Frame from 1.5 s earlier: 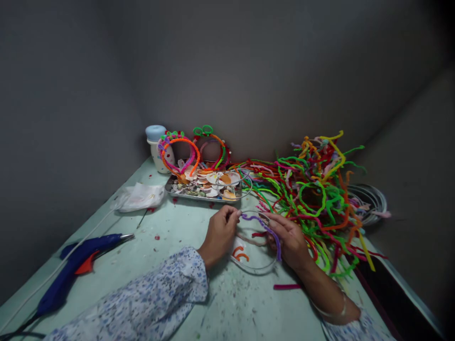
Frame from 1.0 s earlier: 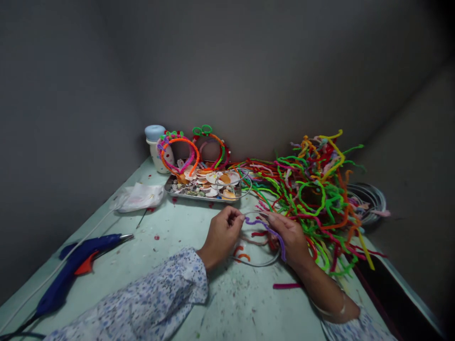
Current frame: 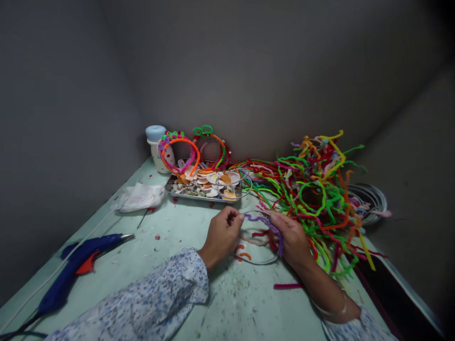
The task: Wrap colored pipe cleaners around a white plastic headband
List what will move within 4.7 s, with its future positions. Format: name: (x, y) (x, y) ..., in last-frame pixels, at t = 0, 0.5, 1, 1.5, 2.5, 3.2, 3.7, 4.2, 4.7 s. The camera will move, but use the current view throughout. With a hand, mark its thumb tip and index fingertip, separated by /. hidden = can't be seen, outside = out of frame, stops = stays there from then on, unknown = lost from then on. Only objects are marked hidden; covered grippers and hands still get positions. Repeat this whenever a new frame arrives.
white plastic headband: (272, 260) (288, 271) (293, 278) (293, 279) (294, 279) (293, 285) (291, 288) stops
purple pipe cleaner: (271, 226) (279, 238) (279, 247) (266, 256) (269, 256) (264, 261) (262, 266) stops
left hand: (242, 215)/(242, 220) (247, 218)/(248, 221) (250, 222)/(254, 226) (251, 223)/(254, 227) (251, 224)/(254, 226) (250, 224)/(253, 228) stops
right hand: (271, 216)/(263, 211) (269, 221)/(259, 220) (262, 224)/(253, 235) (256, 232)/(252, 236) (257, 225)/(255, 226) stops

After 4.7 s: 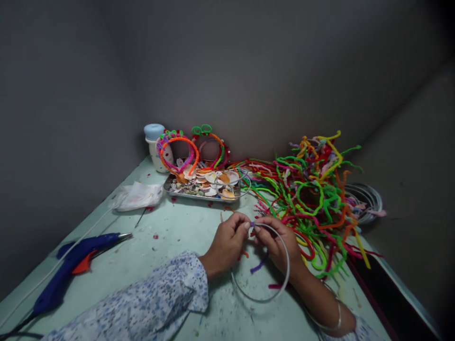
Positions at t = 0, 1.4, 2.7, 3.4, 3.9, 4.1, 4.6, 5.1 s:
white plastic headband: (285, 285) (284, 285) (281, 282) (274, 278) (273, 281) (271, 284) (269, 280) (269, 279)

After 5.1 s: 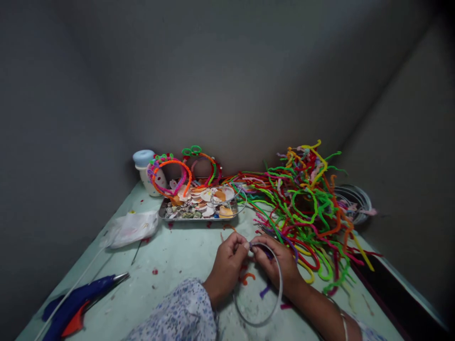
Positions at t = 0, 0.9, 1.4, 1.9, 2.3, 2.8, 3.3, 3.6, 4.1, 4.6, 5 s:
white plastic headband: (278, 304) (274, 294) (273, 293) (285, 288) (278, 277) (276, 272) (299, 289) (301, 292) (302, 287) (295, 280) (286, 273)
purple pipe cleaner: (267, 289) (265, 290) (265, 291) (257, 244) (251, 234) (249, 228) (251, 229) (252, 228) (253, 229) (252, 227) (248, 226)
left hand: (249, 242)/(247, 249) (249, 243)/(246, 248) (249, 243)/(247, 248) (240, 234)/(239, 240) (233, 226)/(233, 236) (232, 228)/(229, 235) (246, 240)/(242, 243) (247, 242)/(246, 245) (248, 242)/(250, 246) (247, 241)/(248, 241) (247, 240)/(248, 237)
right hand: (254, 247)/(251, 248) (254, 247)/(249, 246) (253, 247)/(249, 245) (253, 247)/(251, 233) (259, 238)/(259, 229) (263, 242)/(261, 236) (256, 246)/(248, 240) (256, 247)/(249, 242) (274, 235)/(262, 235) (275, 236)/(265, 236) (271, 233)/(265, 239)

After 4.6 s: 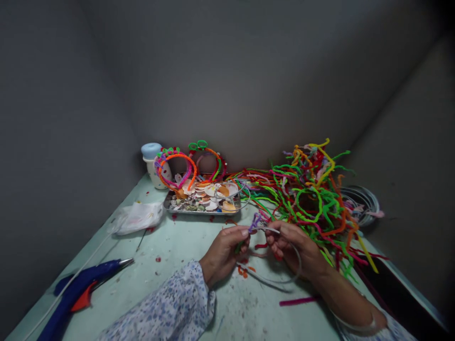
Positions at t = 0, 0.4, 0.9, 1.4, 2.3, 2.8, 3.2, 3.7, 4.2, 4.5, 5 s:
white plastic headband: (298, 274) (289, 267) (293, 270) (296, 273) (292, 276) (284, 276) (282, 277) (281, 278) (280, 280) stops
purple pipe cleaner: (256, 221) (252, 220) (255, 220) (256, 216) (252, 210) (247, 207) stops
left hand: (251, 234)/(251, 235) (250, 234)/(252, 231) (254, 240)/(255, 236) (257, 242)/(257, 237) (257, 238)/(258, 237) (254, 233)/(253, 233) (255, 233)/(252, 232) (252, 233)/(251, 232) stops
right hand: (279, 230)/(269, 231) (275, 228)/(268, 234) (279, 237)/(271, 240) (284, 241)/(280, 248) (281, 241)/(278, 247) (270, 233)/(263, 230) (265, 230)/(260, 228) (263, 230)/(258, 230) stops

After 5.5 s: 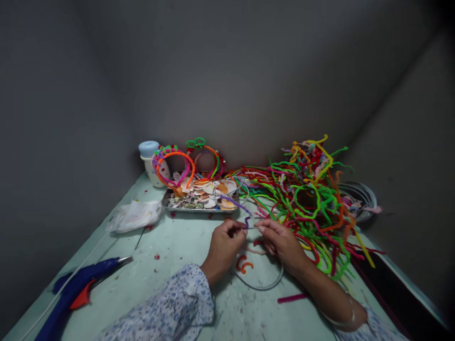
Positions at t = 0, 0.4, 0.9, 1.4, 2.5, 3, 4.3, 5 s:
purple pipe cleaner: (242, 207) (244, 212) (243, 207) (245, 210) (244, 215) (251, 237) (263, 245) (263, 243)

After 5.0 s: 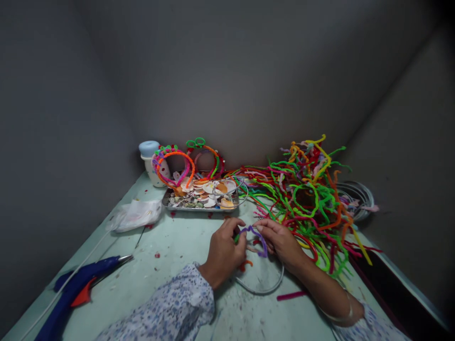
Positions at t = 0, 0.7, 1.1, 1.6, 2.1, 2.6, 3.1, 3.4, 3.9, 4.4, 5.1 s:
white plastic headband: (279, 282) (279, 282) (279, 282) (279, 282) (279, 283) (279, 283) (285, 277) (294, 281) (297, 285) stops
purple pipe cleaner: (262, 242) (263, 252) (263, 254) (260, 263) (260, 263) (256, 262) (254, 256) (260, 257) (261, 261) (263, 266) (274, 267)
left hand: (242, 234)/(247, 227) (245, 228)/(244, 237) stops
right hand: (257, 226)/(254, 229) (256, 228)/(254, 231) (256, 228)/(253, 231) (256, 228)/(254, 230) (256, 228)/(253, 231) (257, 228)/(254, 230) (269, 218)/(258, 225) (260, 229)/(255, 228) (257, 232)/(252, 235) (256, 234)/(255, 241) (254, 236)/(253, 240)

